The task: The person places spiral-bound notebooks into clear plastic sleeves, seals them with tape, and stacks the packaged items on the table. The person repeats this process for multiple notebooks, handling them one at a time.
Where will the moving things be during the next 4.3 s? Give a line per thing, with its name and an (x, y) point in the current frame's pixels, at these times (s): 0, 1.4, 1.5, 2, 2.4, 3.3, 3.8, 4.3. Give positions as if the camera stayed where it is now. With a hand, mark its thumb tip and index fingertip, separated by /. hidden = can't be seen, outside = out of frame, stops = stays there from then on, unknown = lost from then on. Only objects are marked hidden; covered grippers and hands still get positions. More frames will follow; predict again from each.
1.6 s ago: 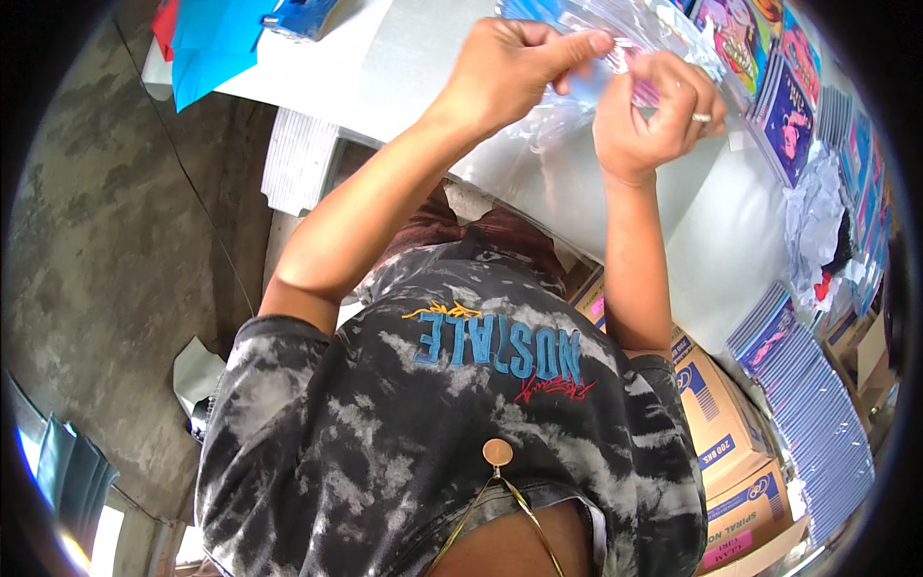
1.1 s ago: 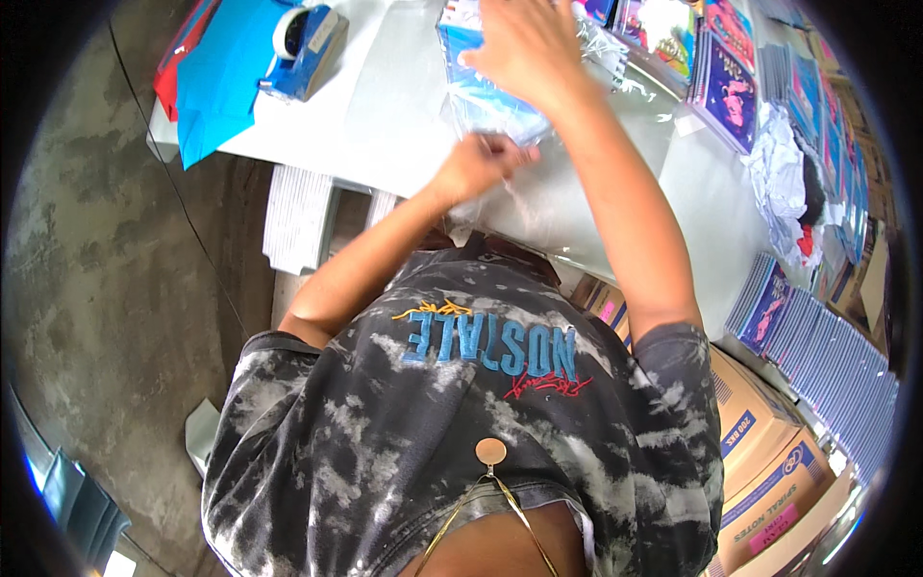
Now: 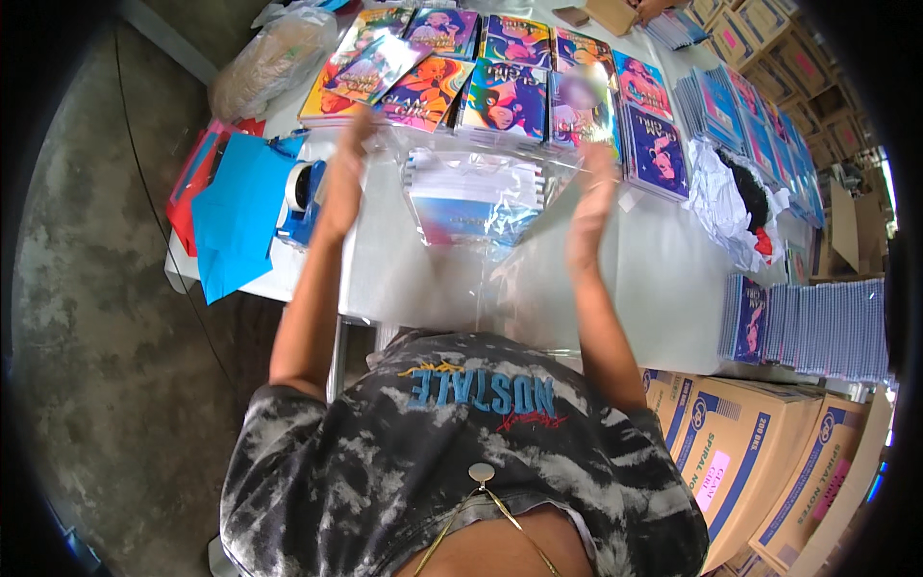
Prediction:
stack of notebooks in clear plastic sleeve: (473, 198) (476, 192) (480, 192) (483, 199) (477, 186) (681, 262) (764, 316) (761, 319)
purple spiral notebook with blue back: (658, 151) (658, 151) (658, 151) (658, 151) (658, 151) (658, 151) (658, 151) (687, 234)
piece of clear tape: hidden hidden hidden (289, 249) (472, 216) hidden hidden hidden
left hand: (363, 145)/(368, 105) (433, 230)/(452, 208) (318, 199)/(301, 180) (282, 261)/(290, 268) (447, 204)/(450, 230) (606, 255)/(638, 203) (737, 293)/(759, 289) (662, 238)/(666, 230)
right hand: (584, 203)/(608, 150) (496, 205)/(487, 201) (501, 207)/(493, 211) (510, 208)/(509, 215) (497, 208)/(494, 215) (708, 326)/(748, 274) (737, 353)/(754, 343) (702, 281)/(729, 270)

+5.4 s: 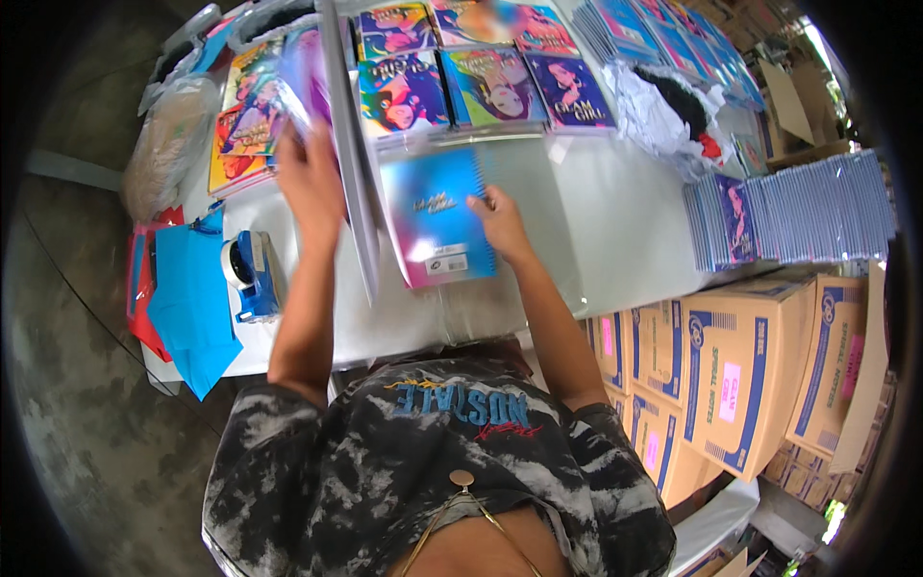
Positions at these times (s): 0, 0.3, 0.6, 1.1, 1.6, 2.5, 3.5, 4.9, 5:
purple spiral notebook with blue back: (438, 218) (468, 228) (468, 228) (468, 228) (468, 228) (468, 228) hidden hidden hidden
lime-green spiral notebook with purple-haired girl: (310, 89) (417, 228) stops
dark blue and teal Glam Girl notebook: (401, 94) (401, 94) (390, 98) (517, 172) (587, 425) (580, 414) (598, 404) (626, 389) (627, 390)
orange Glam Girl notebook: (326, 122) (326, 122) (308, 120) (301, 92) (498, 72) (491, 131) (477, 216) stops
left hand: (327, 127)/(323, 121) (358, 194)/(322, 164) (324, 167)/(306, 137) (270, 124)/(281, 97) (413, 105)/(418, 79) (383, 107)/(400, 105) (487, 265)/(497, 237) (479, 259)/(490, 232) (481, 260)/(491, 233)
right hand: (475, 208)/(477, 201) (455, 153)/(463, 138) (402, 116)/(439, 92) (525, 201)/(534, 181) (561, 421)/(575, 418) (550, 410)/(568, 403) (567, 404)/(583, 398) (591, 393)/(605, 387) (592, 393)/(606, 387)

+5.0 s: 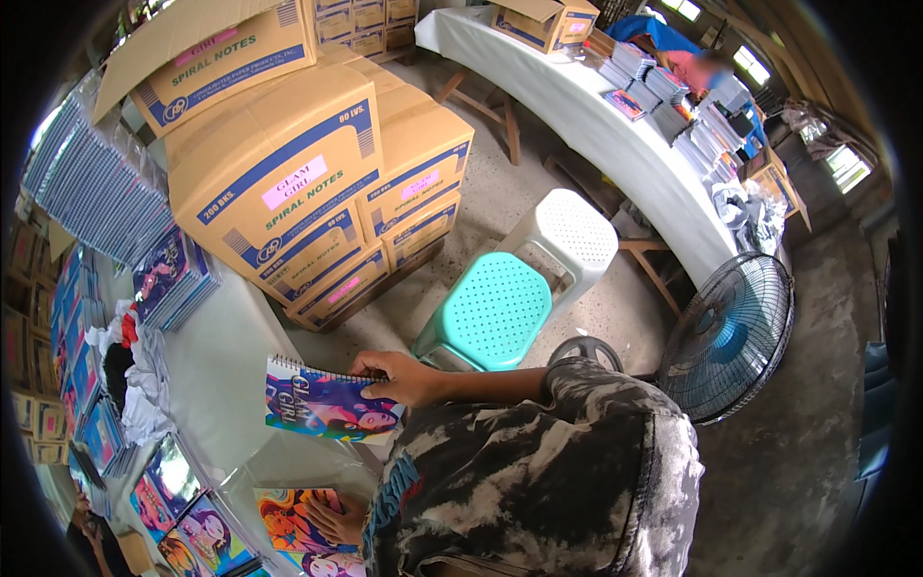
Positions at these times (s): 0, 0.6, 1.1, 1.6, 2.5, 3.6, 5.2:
dark blue and teal Glam Girl notebook: (332, 401) (327, 396) (324, 395) (322, 396) (325, 396) outside outside
orange Glam Girl notebook: (298, 519) (299, 523) (301, 521) (302, 520) (305, 522) outside outside
left hand: (331, 495)/(306, 500) (332, 496)/(307, 502) (333, 494)/(307, 500) (334, 493)/(307, 498) (335, 496)/(313, 500) outside outside
right hand: (367, 396)/(354, 380) (361, 390)/(349, 374) (356, 387)/(345, 372) (354, 388)/(343, 372) (358, 385)/(346, 367) (320, 565)/(305, 563) unknown

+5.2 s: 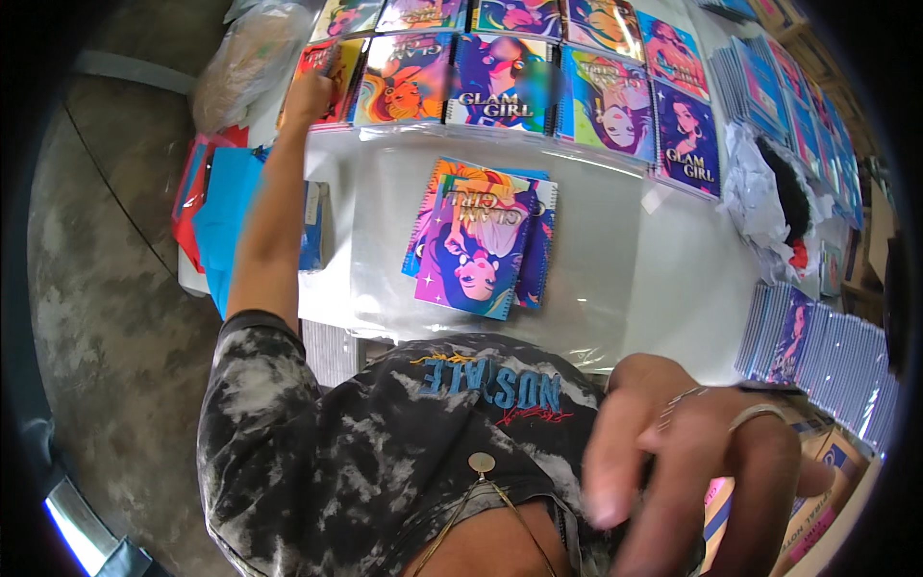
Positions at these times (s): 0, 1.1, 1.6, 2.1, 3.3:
red and yellow Glam Girl notebook: (326, 84) (475, 234) (475, 234) (475, 234) hidden
cream notebook with girl in sunglasses: (346, 14) (370, 2) (363, 1) outside (471, 250)
yellow and purple Glam Girl notebook: (516, 14) (516, 14) (527, 9) (527, 6) (522, 235)
left hand: (336, 71)/(327, 76) (400, 13)/(379, 2) (378, 10)/outside outside (426, 5)/outside
right hand: (767, 470)/(785, 464) (515, 43)/(551, 20) (531, 27)/(573, 13) (538, 10)/(565, 2) (624, 44)/(648, 46)

